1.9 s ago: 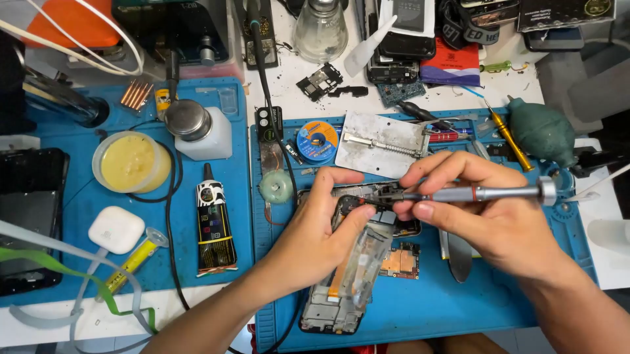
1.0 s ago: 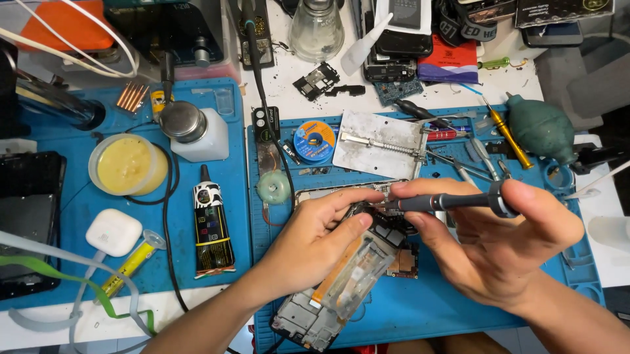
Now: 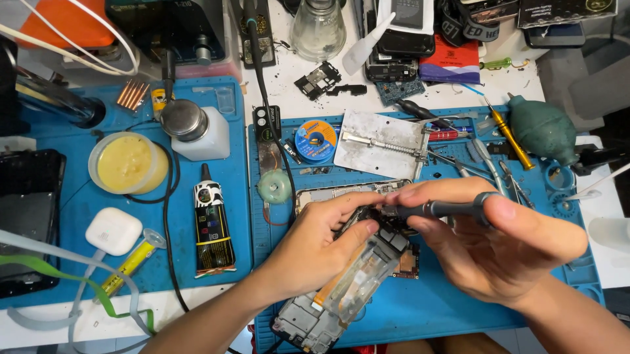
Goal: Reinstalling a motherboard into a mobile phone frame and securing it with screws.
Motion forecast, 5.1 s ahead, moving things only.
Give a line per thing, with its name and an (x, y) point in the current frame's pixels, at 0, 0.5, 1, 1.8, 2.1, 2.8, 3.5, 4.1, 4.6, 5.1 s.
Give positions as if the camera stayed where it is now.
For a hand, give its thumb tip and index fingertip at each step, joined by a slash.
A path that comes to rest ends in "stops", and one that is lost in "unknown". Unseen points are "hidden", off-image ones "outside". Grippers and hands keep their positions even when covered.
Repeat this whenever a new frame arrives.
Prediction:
phone frame with orange flex cable: (341, 280) (341, 277) (277, 216) (325, 282) (335, 285) (333, 272) (333, 268) (338, 274) (337, 281) (333, 280)
gray precision screwdriver: (435, 209) (426, 230) (398, 207) (484, 203) (481, 200) (478, 211) (453, 234) (467, 231) (427, 225) (397, 231)
left hand: (377, 222)/(391, 195) (372, 217)/(388, 198) (259, 141)/(267, 109) (356, 222)/(379, 230) (386, 251)/(385, 235) (383, 238)/(381, 236) (380, 235)/(382, 234) (353, 195)/(366, 201) (356, 196)/(367, 205) (350, 192)/(363, 202)
right hand: (426, 221)/(501, 192) (467, 242)/(413, 214) (393, 222)/(440, 184) (478, 213)/(571, 167) (474, 215)/(563, 168) (468, 225)/(560, 185) (440, 249)/(535, 227) (449, 235)/(464, 213) (415, 240)/(504, 209) (400, 267)/(437, 239)

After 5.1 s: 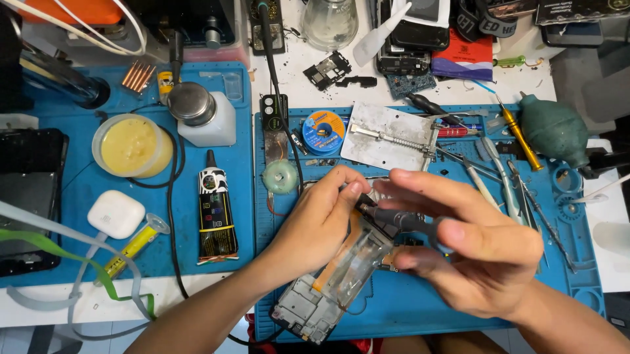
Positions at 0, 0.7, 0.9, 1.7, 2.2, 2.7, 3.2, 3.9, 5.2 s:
phone frame with orange flex cable: (335, 270) (334, 271) (334, 273) (289, 217) (294, 222) (296, 232) (313, 263) (333, 277) (335, 276)
gray precision screwdriver: (406, 220) (404, 224) (408, 216) (441, 175) (437, 176) (409, 194) (464, 174) stops
left hand: (356, 183)/(368, 194) (354, 181)/(366, 193) (355, 181)/(365, 193) (264, 116)/(273, 121) (289, 124)/(292, 117) (300, 132)/(303, 122) (361, 194)/(374, 193) (393, 233)/(399, 224) (394, 228)/(394, 228)
right hand: (405, 258)/(449, 228) (382, 240)/(443, 240) (445, 217)/(398, 206) (428, 191)/(503, 150) (427, 197)/(469, 135) (407, 214)/(428, 168) (464, 187)/(532, 124) (467, 188)/(526, 127) (471, 186)/(531, 125)

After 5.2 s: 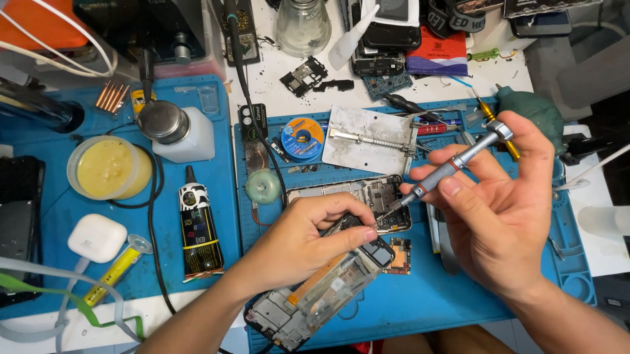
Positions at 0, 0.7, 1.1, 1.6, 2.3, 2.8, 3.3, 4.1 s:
gray precision screwdriver: (445, 170) (442, 171) (442, 170) (443, 173) (434, 201) (430, 204) (428, 207) (424, 209)
left hand: (375, 231)/(376, 230) (374, 229)/(377, 230) (372, 230)/(377, 229) (372, 228)/(373, 229) (360, 211)/(362, 214) (357, 207)/(361, 215) stops
right hand: (448, 183)/(503, 119) (446, 182)/(500, 119) (445, 184)/(499, 121) (443, 188)/(505, 124) (428, 218)/(499, 171) (427, 219)/(496, 176) (423, 223)/(491, 180) (419, 225)/(485, 187)

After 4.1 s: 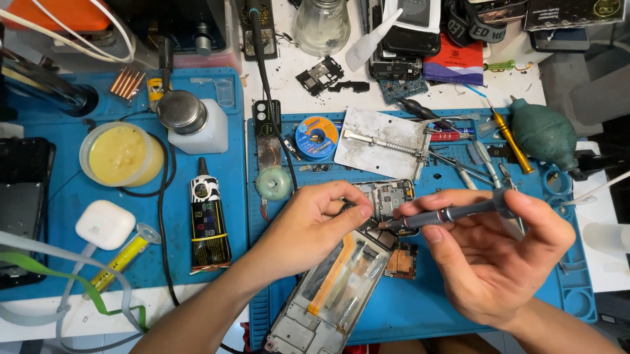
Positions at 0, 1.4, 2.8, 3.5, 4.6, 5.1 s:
gray precision screwdriver: (443, 215) (425, 225) (440, 252) (437, 268) (437, 271) (438, 275)
left hand: (370, 208)/(371, 215) (361, 195)/(364, 202) (374, 212)/(378, 214) (379, 218)/(381, 222) stops
right hand: (435, 231)/(510, 196) (442, 250)/(481, 229) (477, 263)/(429, 240) (435, 295)/(458, 257) (412, 297)/(445, 257) (483, 300)/(424, 264)

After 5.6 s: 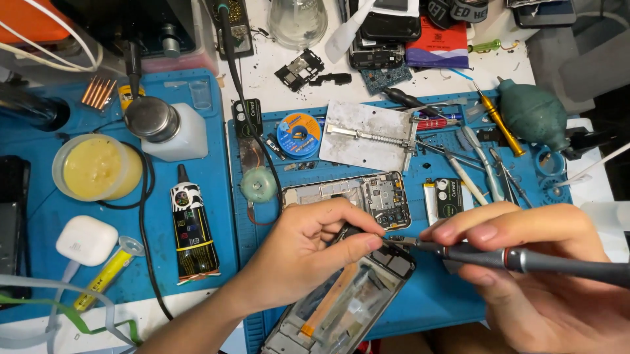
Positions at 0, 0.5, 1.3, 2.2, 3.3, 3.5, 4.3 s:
gray precision screwdriver: (510, 260) (505, 257) (504, 261) (504, 265) (506, 265) (502, 264) (452, 258)
left hand: (376, 239)/(384, 233) (379, 245)/(385, 237) (381, 245)/(385, 237) (381, 248)/(387, 238) (378, 240)/(381, 230) (374, 232)/(377, 227) (367, 220)/(370, 219)
right hand: (472, 255)/(479, 235) (467, 251)/(476, 235) (459, 273)/(492, 234) (459, 276)/(493, 237) (459, 268)/(496, 239) (453, 264)/(492, 237) (492, 273)/(464, 245)

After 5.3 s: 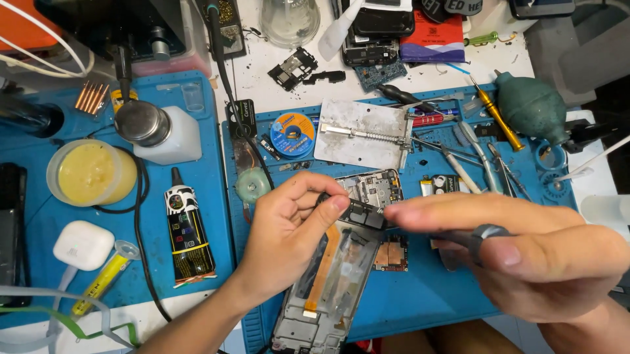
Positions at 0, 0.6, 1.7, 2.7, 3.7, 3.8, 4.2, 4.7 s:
gray precision screwdriver: (453, 237) (473, 236) (444, 239) (435, 237) (501, 197) (501, 196) (494, 194) (488, 206)
left hand: (345, 202)/(347, 198) (359, 220)/(360, 209) (363, 223)/(362, 215) (362, 222)/(363, 212) (350, 211)/(352, 180) (351, 212)/(353, 183) stops
right hand: (482, 255)/(476, 258) (440, 242)/(447, 221) (420, 239)/(427, 221) (416, 243)/(425, 214) (477, 222)/(588, 149) (477, 222)/(587, 149) (471, 221)/(581, 148) (464, 229)/(578, 168)

